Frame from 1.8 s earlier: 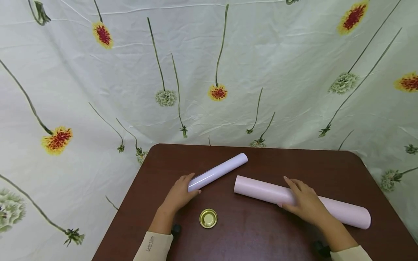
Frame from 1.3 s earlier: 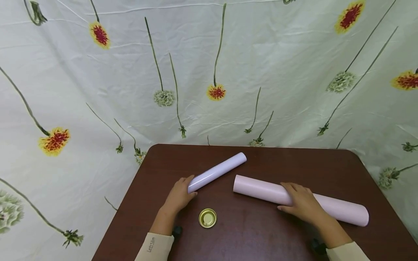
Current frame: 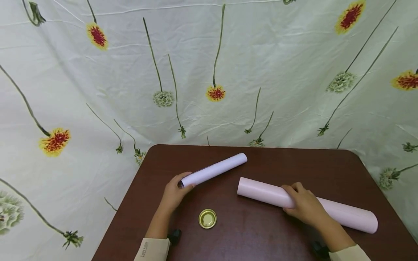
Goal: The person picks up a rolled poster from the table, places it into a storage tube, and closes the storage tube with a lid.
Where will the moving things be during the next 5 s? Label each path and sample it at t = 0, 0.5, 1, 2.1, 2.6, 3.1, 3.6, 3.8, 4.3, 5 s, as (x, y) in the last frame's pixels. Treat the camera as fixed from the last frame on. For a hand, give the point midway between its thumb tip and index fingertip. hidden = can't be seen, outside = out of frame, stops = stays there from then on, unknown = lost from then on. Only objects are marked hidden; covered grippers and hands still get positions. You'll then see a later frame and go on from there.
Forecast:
white rolled poster: (214, 170) (214, 170) (214, 172) (213, 174) (216, 177) (217, 179) (219, 182) (219, 182) (221, 183) (223, 182)
pink storage tube: (305, 204) (309, 202) (312, 198) (323, 196) (323, 194) (322, 194) (318, 195) (317, 195) (316, 195) (313, 196)
left hand: (185, 179) (182, 176) (178, 175) (174, 174) (174, 175) stops
right hand: (274, 197) (277, 193) (279, 191) (289, 188) (290, 187) (289, 187) (286, 188) (285, 189) (284, 190) (281, 191)

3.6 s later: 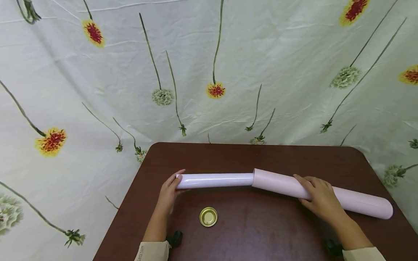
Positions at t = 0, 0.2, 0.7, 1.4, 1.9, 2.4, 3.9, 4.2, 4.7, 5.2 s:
white rolled poster: (219, 181) (220, 181) (222, 182) (224, 181) (226, 182) (228, 183) (231, 185) (230, 187) stops
pink storage tube: (321, 194) (320, 194) (319, 194) (315, 195) (313, 196) (311, 196) (303, 197) (301, 197) (299, 197) (297, 196)
left hand: (175, 173) (176, 172) (176, 175) (178, 173) (178, 173) (180, 175) (187, 177) (190, 179) (193, 180) (195, 180)
right hand: (288, 187) (287, 188) (286, 189) (283, 189) (281, 190) (279, 190) (273, 192) (272, 192) stops

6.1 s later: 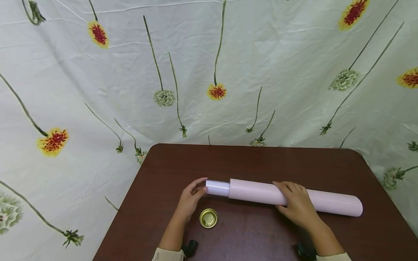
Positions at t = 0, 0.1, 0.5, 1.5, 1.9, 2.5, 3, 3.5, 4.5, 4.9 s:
pink storage tube: (295, 197) (294, 197) (292, 197) (290, 197) (288, 197) (286, 197) (285, 197) (285, 197) (288, 195) (290, 194)
left hand: (200, 183) (200, 183) (201, 184) (205, 186) (207, 190) (210, 193) (212, 194) (211, 194) (209, 214) (207, 219)
right hand: (266, 193) (266, 194) (264, 194) (262, 194) (260, 194) (259, 194) (258, 195) (258, 194) (260, 192) (261, 191)

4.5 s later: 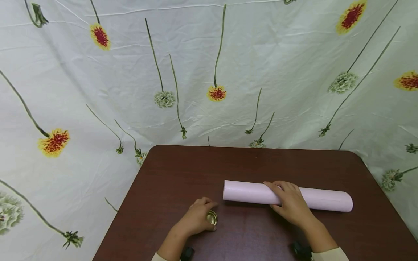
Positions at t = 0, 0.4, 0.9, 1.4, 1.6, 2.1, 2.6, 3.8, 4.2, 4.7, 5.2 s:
pink storage tube: (287, 196) (289, 195) (289, 195) (287, 196) (287, 195) (285, 196) (283, 197) (276, 198) (273, 199) stops
gold metal lid: (210, 219) (210, 219) (211, 215) (208, 202) (207, 197) (211, 190) (216, 191) hidden hidden hidden hidden
left hand: (209, 215) (206, 220) (207, 215) (206, 199) (206, 192) (206, 186) (208, 185) (208, 183) (212, 186) (211, 186) (208, 184)
right hand: (259, 193) (261, 192) (260, 193) (259, 193) (259, 193) (257, 194) (255, 195) (248, 196) (245, 197) (242, 197) (241, 196)

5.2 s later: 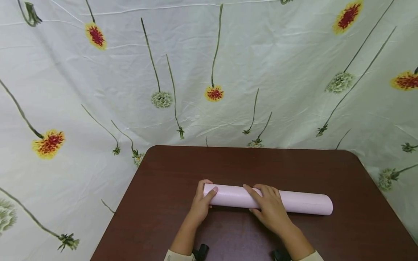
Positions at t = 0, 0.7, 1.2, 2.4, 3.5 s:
pink storage tube: (268, 199) (255, 193) (249, 190) (244, 188) (244, 187)
left hand: (206, 185) (194, 179) (188, 178) (185, 181) (184, 181)
right hand: (239, 197) (250, 192) (264, 189) (285, 185) (286, 184)

